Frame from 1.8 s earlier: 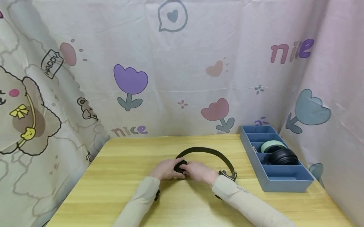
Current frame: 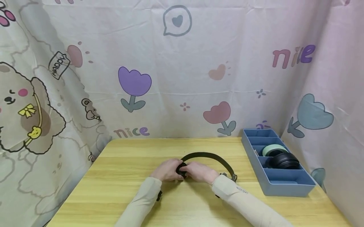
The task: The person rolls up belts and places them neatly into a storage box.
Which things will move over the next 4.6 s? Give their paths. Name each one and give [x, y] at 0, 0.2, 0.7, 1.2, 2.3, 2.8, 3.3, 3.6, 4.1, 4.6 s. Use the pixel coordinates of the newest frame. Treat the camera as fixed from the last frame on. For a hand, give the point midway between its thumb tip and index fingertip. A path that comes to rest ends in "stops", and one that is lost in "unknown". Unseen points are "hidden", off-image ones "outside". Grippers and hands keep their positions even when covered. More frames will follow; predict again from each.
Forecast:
right hand: [179, 178] [177, 178] [178, 176] [201, 174] [191, 168] [180, 175] [182, 181] stops

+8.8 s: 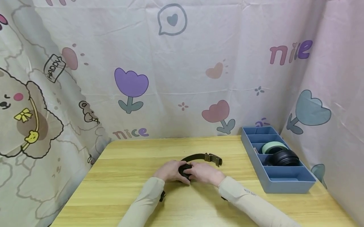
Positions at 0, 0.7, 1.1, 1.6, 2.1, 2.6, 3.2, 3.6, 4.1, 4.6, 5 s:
dark olive belt with metal buckle: [185, 170] [187, 168] [188, 166] [189, 166] [189, 168] [189, 169] [189, 167] [190, 166] [191, 169] [192, 169] [193, 164]
right hand: [182, 179] [183, 177] [184, 173] [185, 174] [185, 176] [186, 177] [186, 176] [186, 175] [190, 178] [189, 176] [192, 164]

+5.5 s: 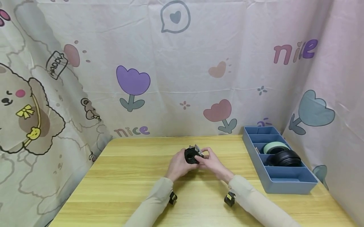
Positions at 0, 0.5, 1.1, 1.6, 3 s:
dark olive belt with metal buckle: [193, 155] [200, 152] [211, 152] [230, 150] hidden
left hand: [191, 161] [197, 156] [207, 156] [221, 157] unknown
right hand: [195, 156] [200, 150] [210, 150] [227, 150] unknown

